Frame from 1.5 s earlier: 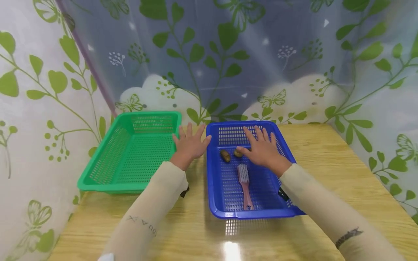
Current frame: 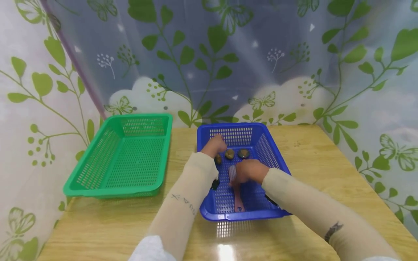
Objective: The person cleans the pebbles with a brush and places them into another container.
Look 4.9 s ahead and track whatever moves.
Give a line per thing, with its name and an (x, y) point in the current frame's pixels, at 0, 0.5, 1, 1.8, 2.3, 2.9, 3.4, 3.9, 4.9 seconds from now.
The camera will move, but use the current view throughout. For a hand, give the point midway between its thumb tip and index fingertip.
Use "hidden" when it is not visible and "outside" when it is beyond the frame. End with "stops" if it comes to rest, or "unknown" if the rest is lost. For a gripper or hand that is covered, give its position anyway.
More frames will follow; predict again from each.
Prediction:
pink scrub brush: (236, 188) (240, 186) (245, 185) (248, 183) (253, 163) (253, 133) (245, 136) (241, 143) (240, 142)
oval brown pebble: (218, 159) hidden hidden hidden hidden (234, 137) (230, 137) (228, 146) hidden
left hand: (222, 142) (222, 150) (221, 150) (224, 151) (226, 149) (234, 134) (231, 138) (230, 144) (232, 142)
right hand: (235, 178) (241, 185) (246, 181) (250, 180) (256, 166) (254, 139) (245, 138) (239, 141) (238, 142)

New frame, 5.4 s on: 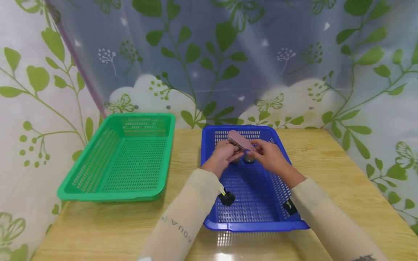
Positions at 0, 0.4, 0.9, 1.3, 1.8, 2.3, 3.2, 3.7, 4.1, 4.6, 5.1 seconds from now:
pink scrub brush: (248, 146) (252, 143) (255, 138) (247, 144) (249, 144) (250, 137) (246, 143) (252, 135) (248, 141) (246, 143) (251, 136)
right hand: (247, 146) (252, 146) (254, 141) (247, 147) (250, 150) (253, 142) (248, 151) (253, 145) (250, 148) (249, 152) (253, 147)

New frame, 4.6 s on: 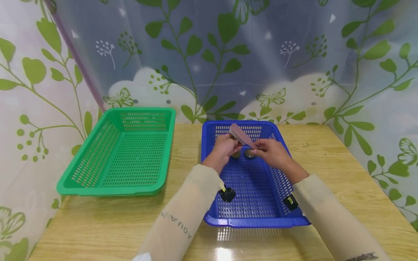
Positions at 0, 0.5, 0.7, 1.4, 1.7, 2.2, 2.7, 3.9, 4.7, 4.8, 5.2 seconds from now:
pink scrub brush: (247, 139) (252, 132) (251, 132) (246, 138) (252, 134) (249, 133) (245, 139) (246, 136) (251, 134) (253, 132) (249, 132)

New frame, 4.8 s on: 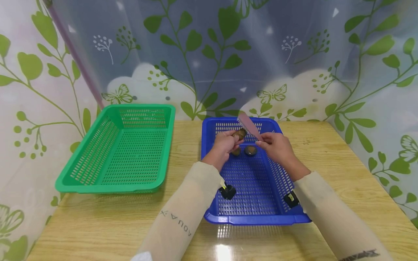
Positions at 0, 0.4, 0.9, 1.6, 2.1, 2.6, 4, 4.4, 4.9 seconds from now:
pink scrub brush: (253, 129) (249, 129) (247, 135) (255, 128) (244, 133) (247, 136) (246, 136) (247, 135) (255, 126)
right hand: (256, 139) (252, 138) (250, 142) (257, 137) (248, 141) (250, 144) (248, 144) (251, 143) (256, 136)

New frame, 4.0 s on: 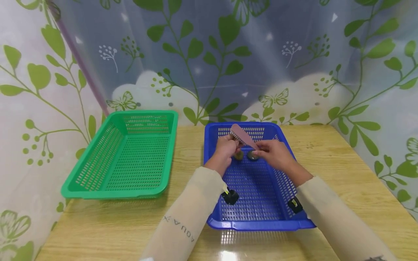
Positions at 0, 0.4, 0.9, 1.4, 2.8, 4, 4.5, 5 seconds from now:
pink scrub brush: (248, 140) (249, 139) (257, 130) (247, 136) (252, 131) (254, 131) (249, 134) (250, 133)
right hand: (250, 148) (253, 147) (259, 140) (251, 145) (255, 140) (257, 140) (252, 141) (252, 142)

